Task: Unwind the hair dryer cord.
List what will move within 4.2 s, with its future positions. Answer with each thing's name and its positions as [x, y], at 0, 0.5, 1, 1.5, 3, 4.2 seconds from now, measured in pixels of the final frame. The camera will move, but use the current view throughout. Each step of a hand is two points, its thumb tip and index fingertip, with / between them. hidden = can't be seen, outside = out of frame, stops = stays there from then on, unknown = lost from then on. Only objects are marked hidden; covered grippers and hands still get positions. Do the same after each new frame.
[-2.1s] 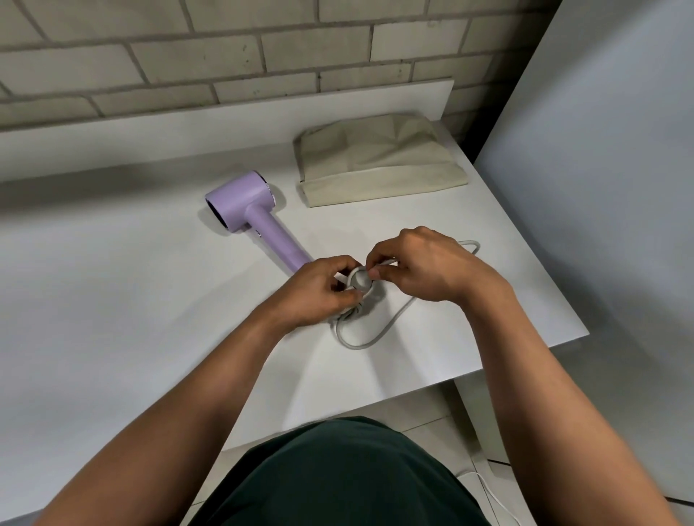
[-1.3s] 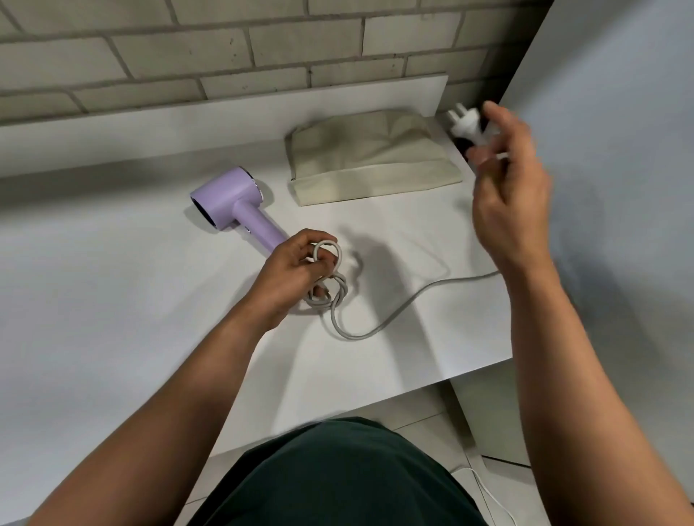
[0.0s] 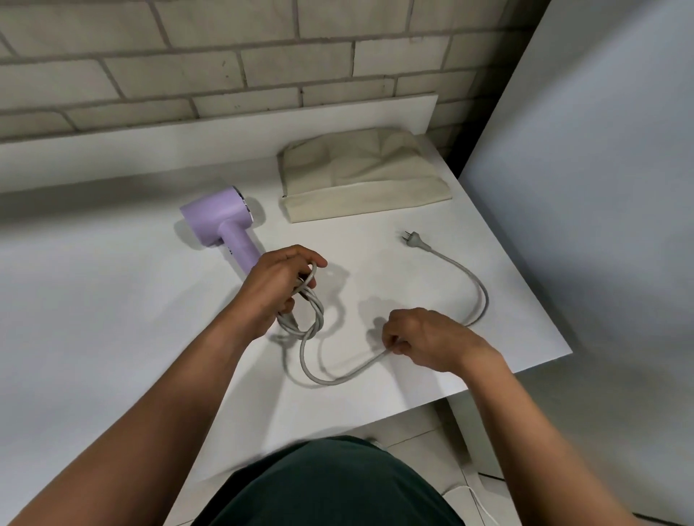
grey power cord with plug: [309, 314] [317, 311] [319, 305] [321, 298] [323, 308] [322, 296]
left hand: [300, 271]/[322, 269] [314, 263]/[326, 264] [312, 251]/[326, 252] [318, 272]/[310, 264] [330, 301]/[324, 284] [327, 299]/[311, 286]
right hand: [398, 342]/[392, 345] [407, 323]/[378, 305] [333, 335]/[342, 322] [328, 321]/[354, 317] [339, 244]/[332, 240] [430, 188]/[425, 185]

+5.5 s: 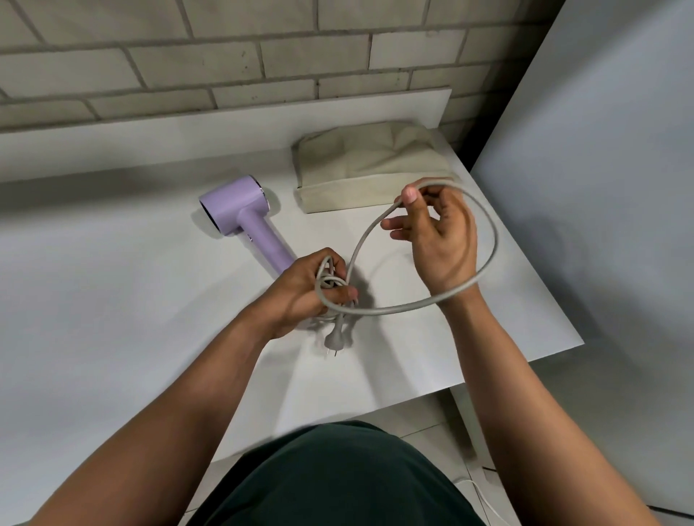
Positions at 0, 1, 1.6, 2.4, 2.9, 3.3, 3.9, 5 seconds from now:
grey power cord with plug: [345, 284] [337, 289] [343, 294] [340, 289] [336, 291] [339, 283] [327, 294] [342, 291]
left hand: [352, 295]/[341, 281] [348, 297]/[331, 280] [353, 297]/[351, 267] [327, 285]/[344, 242] [337, 260]/[337, 249] [339, 216]/[346, 214] [331, 262]/[334, 266] [321, 241]/[337, 211]
right hand: [411, 189]/[407, 196] [380, 246]/[377, 245] [437, 244]/[429, 245] [338, 317]/[351, 333] [336, 299]/[353, 289] [326, 309]/[324, 307] [334, 305]/[343, 323] [353, 296]/[362, 315]

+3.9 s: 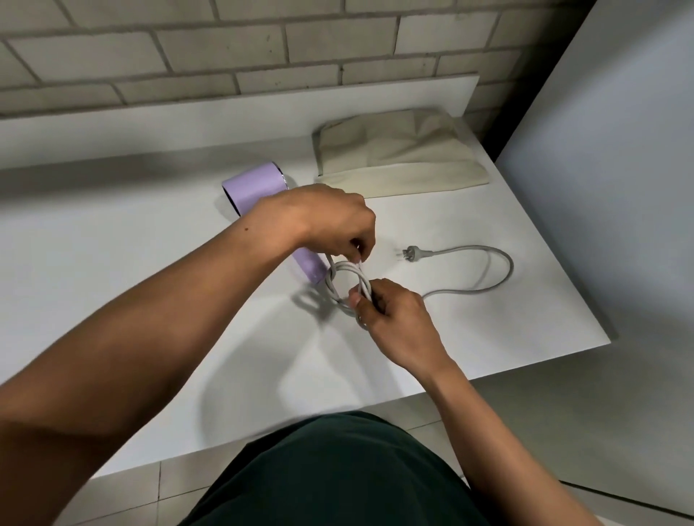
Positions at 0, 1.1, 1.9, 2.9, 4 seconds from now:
grey power cord with plug: [349, 282] [364, 280] [366, 276] [369, 275] [372, 275]
left hand: [354, 250]/[356, 254] [343, 229]/[361, 199] [349, 220]/[365, 182] [394, 240]/[425, 215] [402, 247]/[404, 251]
right hand: [356, 294]/[364, 312] [375, 286]/[384, 304] [381, 279]/[388, 297] [384, 281]/[395, 299] [390, 272]/[392, 286]

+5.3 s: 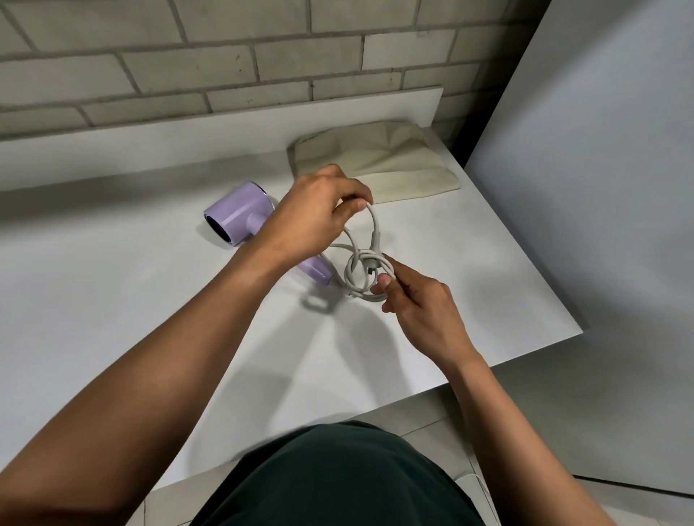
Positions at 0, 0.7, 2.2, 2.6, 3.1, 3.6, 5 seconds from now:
grey power cord with plug: [365, 269] [363, 288] [329, 303] [328, 301] [331, 283] [329, 278] [324, 280]
left hand: [361, 200]/[370, 198] [419, 252]/[426, 258] [322, 309]/[323, 300] [318, 301]/[319, 296] [312, 286]/[316, 285] [307, 282]/[308, 280] [289, 246]/[295, 243]
right hand: [385, 276]/[372, 258] [380, 296]/[388, 305] [362, 287]/[361, 281] [365, 291]/[374, 288] [380, 265]/[386, 262] [395, 246]/[388, 232] [336, 274]/[338, 271]

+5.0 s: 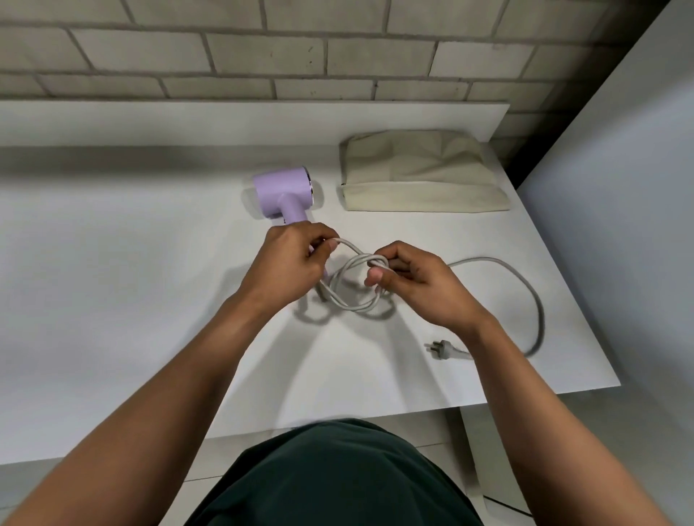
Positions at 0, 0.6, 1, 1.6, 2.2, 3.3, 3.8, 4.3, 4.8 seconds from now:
grey power cord with plug: [358, 278] [364, 286] [366, 287] [377, 281] [379, 280] [388, 290] [384, 283] [388, 275] [389, 280]
left hand: [329, 238]/[335, 237] [351, 256]/[355, 254] [329, 258]/[347, 221] [308, 221]/[302, 237] [344, 235]/[346, 236] [307, 201]/[307, 209] [374, 252]/[388, 229] [349, 188]/[343, 191] [371, 193]/[360, 201]
right hand: [370, 274]/[373, 271] [375, 277]/[374, 274] [380, 284]/[375, 278] [389, 274]/[390, 266] [390, 269]/[390, 256] [399, 272]/[394, 262] [393, 262]/[387, 253] [401, 248]/[401, 241] [401, 259]/[401, 254]

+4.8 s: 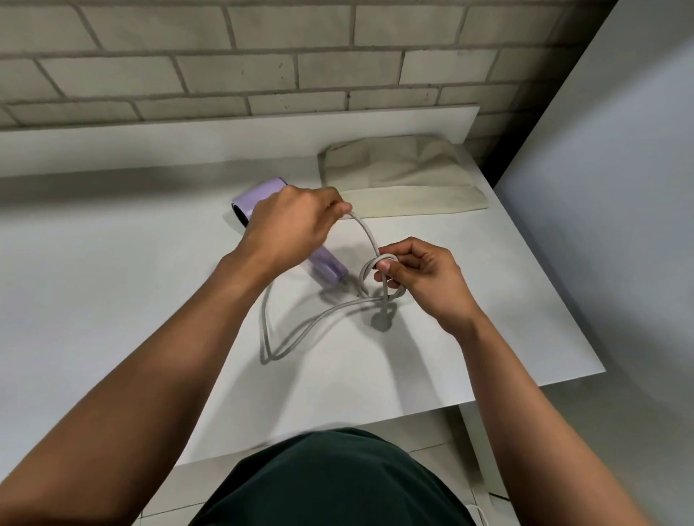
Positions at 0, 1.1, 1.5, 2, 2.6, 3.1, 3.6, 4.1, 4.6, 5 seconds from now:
grey power cord with plug: [371, 286] [371, 305] [371, 305] [377, 304] [367, 286] [373, 301] [378, 290] [370, 282] [372, 287] [366, 281]
left hand: [346, 203]/[337, 210] [343, 174]/[343, 173] [419, 234]/[429, 232] [427, 236]/[441, 208] [286, 270]/[271, 306] [350, 323]/[350, 290] [355, 306]/[359, 302] [366, 313]/[372, 309] [357, 276]/[371, 275] [360, 317]/[359, 284]
right hand: [381, 265]/[381, 259] [388, 278]/[390, 278] [385, 283]/[384, 282] [388, 282]/[386, 277] [396, 266]/[393, 266] [401, 292]/[402, 292] [402, 291]/[419, 284] [394, 305]/[391, 295] [410, 282]/[393, 275] [430, 271]/[395, 253]

